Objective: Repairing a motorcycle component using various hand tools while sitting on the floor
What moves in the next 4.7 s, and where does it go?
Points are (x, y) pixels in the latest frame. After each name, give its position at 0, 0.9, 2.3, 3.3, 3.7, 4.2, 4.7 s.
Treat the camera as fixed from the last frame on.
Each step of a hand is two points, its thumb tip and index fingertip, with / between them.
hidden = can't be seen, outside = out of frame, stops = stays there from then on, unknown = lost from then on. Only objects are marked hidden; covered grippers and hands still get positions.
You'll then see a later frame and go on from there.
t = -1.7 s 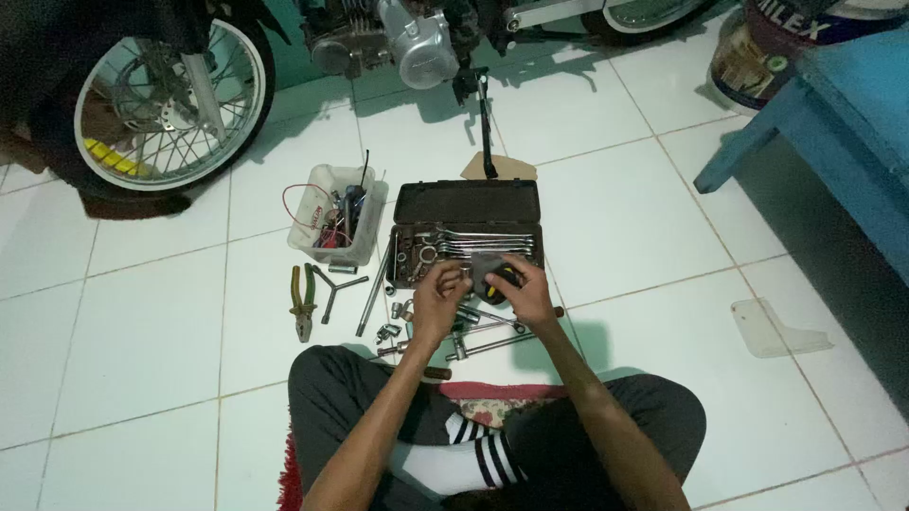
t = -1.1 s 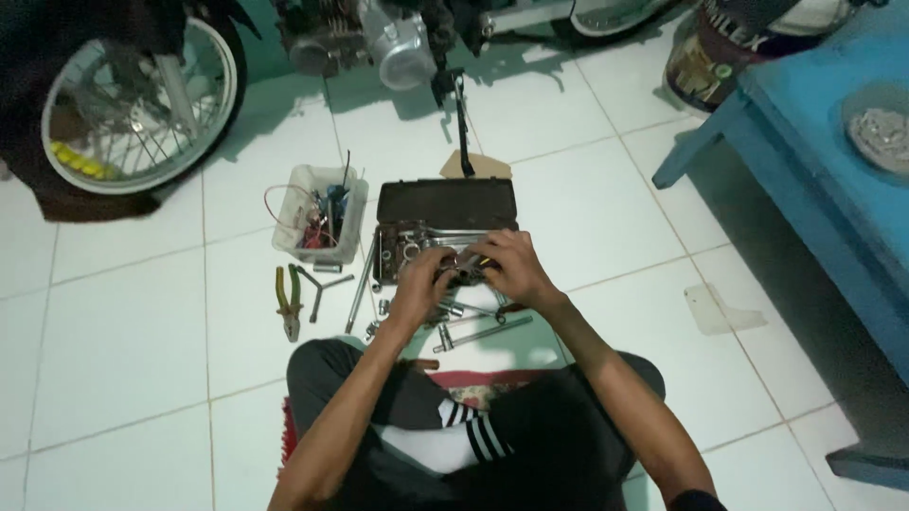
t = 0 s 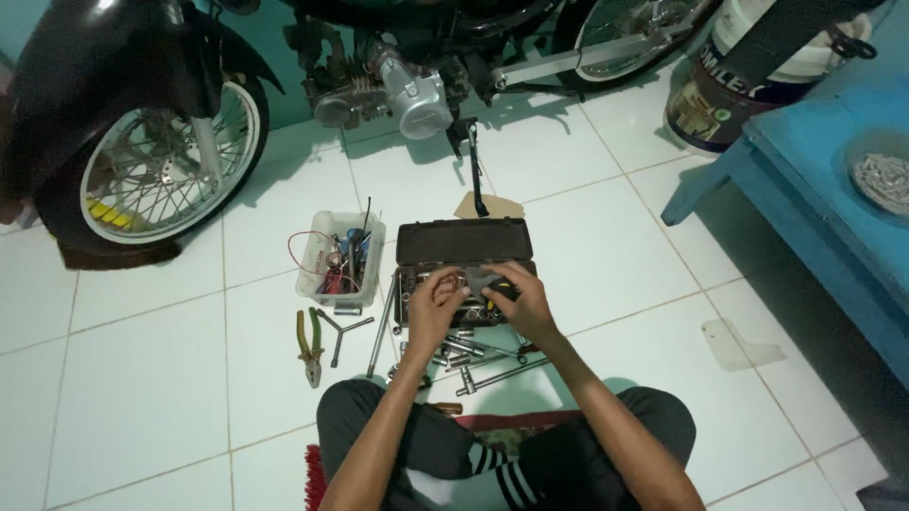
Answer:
dark gray cloth with yellow patch: (487, 285) (474, 285) (477, 298) (475, 298) (477, 299) (469, 301) (469, 301)
chrome socket: (462, 280) (446, 281) (452, 286) (452, 291) stops
left hand: (471, 291)/(459, 268) (451, 292)/(444, 268) (451, 290)/(444, 273) (454, 298)/(447, 278) (462, 304)/(449, 284) (447, 294)/(445, 278) (457, 306)/(447, 286)
right hand: (482, 291)/(481, 267) (469, 291)/(476, 266) (467, 302)/(471, 281) stops

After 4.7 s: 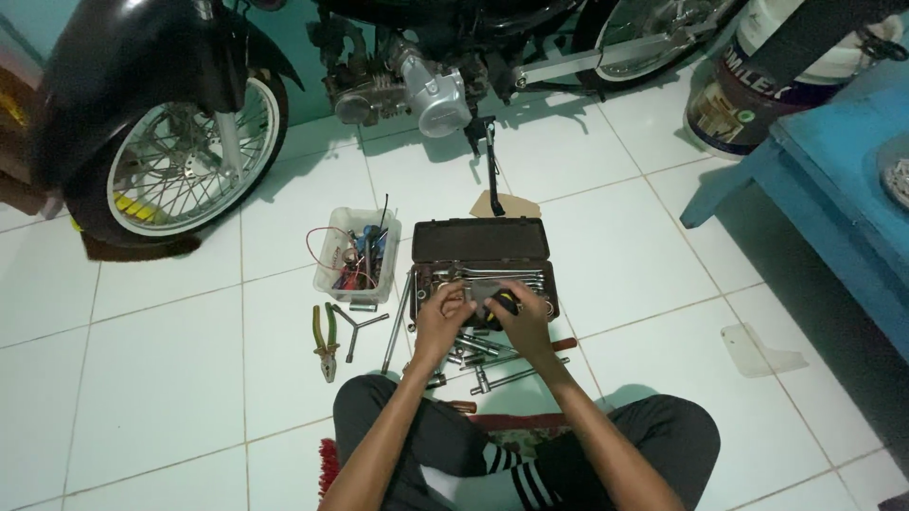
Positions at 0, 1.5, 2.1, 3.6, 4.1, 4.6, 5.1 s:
dark gray cloth with yellow patch: (490, 299) (488, 304) (498, 298) (497, 320) (500, 327) (517, 373) (530, 371)
chrome socket: (467, 291) (466, 293) (478, 302) (469, 300) (473, 296) (468, 308) (488, 307)
left hand: (478, 304)/(467, 283) (467, 298)/(460, 278) (483, 313)/(481, 291) (472, 304)/(465, 290) (475, 302)/(466, 283) (476, 313)/(468, 295) (492, 313)/(491, 298)
right hand: (486, 300)/(496, 283) (482, 309)/(489, 292) (498, 297)/(499, 284) (487, 315)/(494, 299) (499, 328)/(497, 308) (510, 378)/(511, 360) (518, 312)/(513, 300)

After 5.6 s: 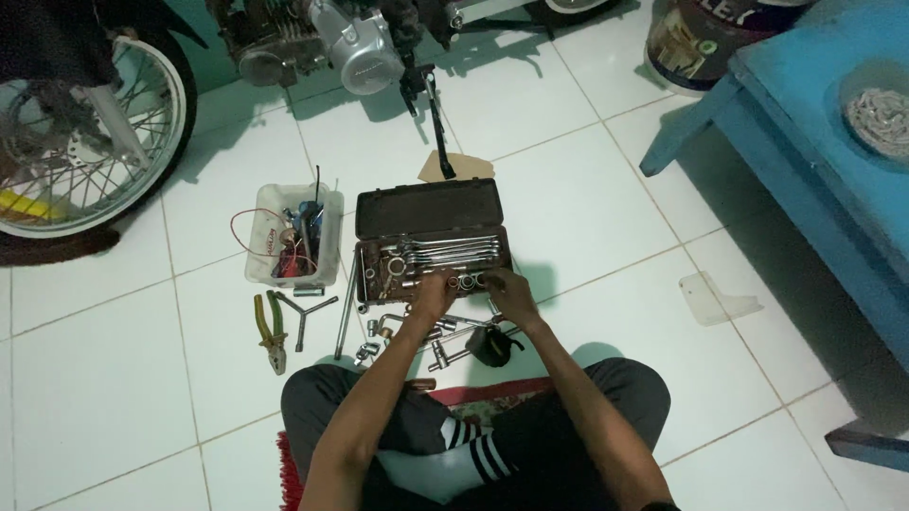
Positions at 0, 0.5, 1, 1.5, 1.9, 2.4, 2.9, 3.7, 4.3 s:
chrome socket: (450, 282) (422, 277) hidden hidden hidden hidden hidden hidden hidden
left hand: (454, 286)/(458, 278) (425, 278)/(430, 267) (430, 292)/(433, 291) (422, 289)/(430, 284) (425, 289)/(433, 285) (424, 289)/(431, 286) (430, 283)/(438, 282) (400, 287)/(397, 301) (387, 343)/(383, 355)
right hand: (488, 279)/(481, 271) (462, 283)/(460, 283) (447, 289)/(442, 290) (450, 282)/(449, 281) (453, 287)/(453, 288) (463, 273)/(464, 266) (470, 278)/(466, 274) (470, 283)/(470, 278) (479, 339)/(482, 331)

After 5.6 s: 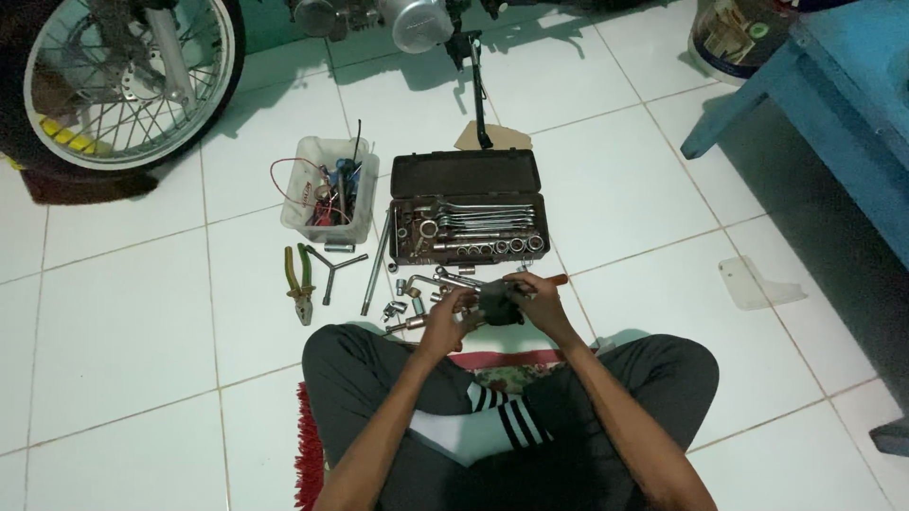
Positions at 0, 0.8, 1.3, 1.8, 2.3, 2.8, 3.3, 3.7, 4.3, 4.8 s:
dark gray cloth with yellow patch: (496, 302) (495, 291) (483, 290) (488, 281) (503, 278) (497, 267) (502, 270) (496, 288) (484, 298) (498, 292)
left hand: (482, 317)/(478, 292) (488, 298)/(474, 272) (467, 287)/(464, 276) (469, 284)/(469, 274) (514, 299)/(496, 278) (473, 275)/(460, 279) (480, 285)/(470, 276) (464, 271)/(454, 267) (486, 275)/(484, 271) (487, 294)/(492, 269)
right hand: (508, 294)/(501, 276) (514, 290)/(513, 274) (507, 286)/(512, 263) (506, 290)/(505, 271) (509, 286)/(513, 262) (527, 272)/(535, 257) (525, 289)/(526, 254) (528, 275)/(528, 265) (497, 294)/(493, 272) (517, 271)/(518, 260)

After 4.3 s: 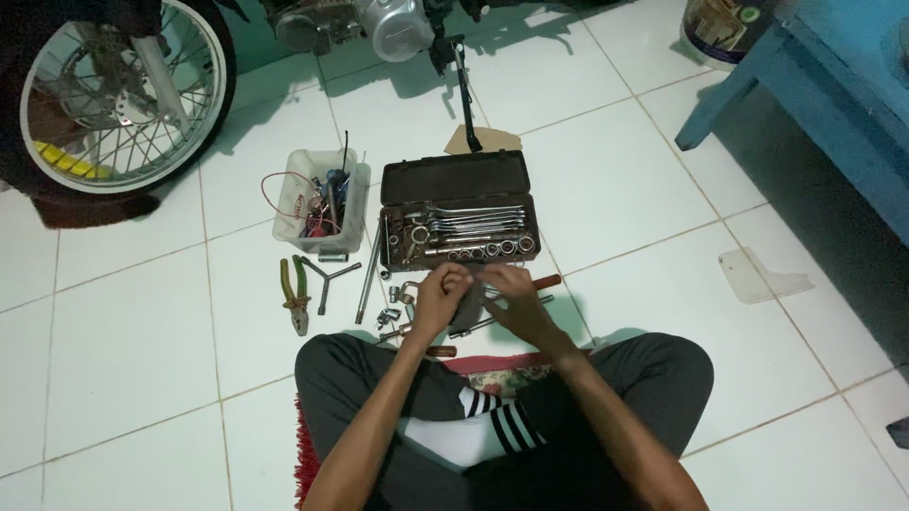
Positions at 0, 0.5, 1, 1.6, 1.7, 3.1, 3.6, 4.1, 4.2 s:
dark gray cloth with yellow patch: (470, 301) (483, 294) (475, 294) (459, 296) (449, 291) (449, 265) (458, 250) stops
left hand: (470, 278)/(469, 274) (469, 297)/(472, 271) (466, 302)/(463, 275) (441, 275)/(438, 262) (421, 270)/(416, 254) (374, 253)/(379, 242) (382, 249)/(382, 237) (387, 250)/(380, 238) (388, 263)/(381, 247)
right hand: (482, 297)/(476, 274) (500, 273)/(501, 261) (500, 282)/(492, 271) (481, 298)/(485, 262) (490, 297)/(493, 278) (527, 255)/(526, 245) (541, 232)/(538, 222) (547, 227)/(543, 220) (546, 236)/(540, 229)

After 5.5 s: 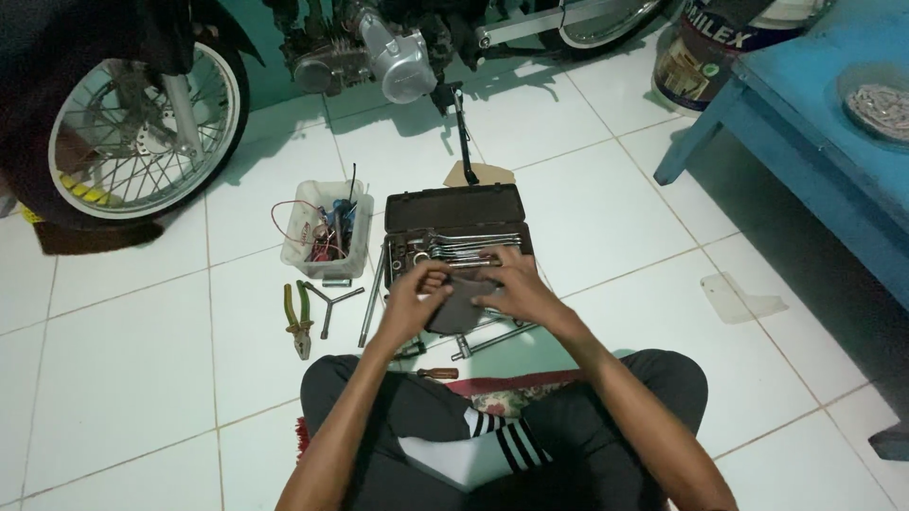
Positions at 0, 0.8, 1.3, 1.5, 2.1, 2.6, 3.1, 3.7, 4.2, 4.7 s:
dark gray cloth with yellow patch: (459, 305) (466, 303) (493, 322) (518, 337) (515, 345) (507, 346) stops
left hand: (451, 290)/(449, 266) (441, 298)/(428, 282) (474, 334)/(472, 318) (491, 340)/(495, 326) (478, 341)/(482, 340) (402, 317)/(403, 332) (390, 323)/(392, 317) (416, 324)/(417, 322) (431, 336)/(426, 330) (427, 337)/(424, 328)
right hand: (473, 303)/(479, 287) (480, 311)/(492, 265) (499, 308)/(495, 285) (529, 314)/(522, 300) (531, 328)/(527, 312) (482, 314)/(482, 316) (494, 317)/(494, 319) (494, 324)/(491, 322) (482, 313)/(482, 313) (480, 326)/(476, 321)

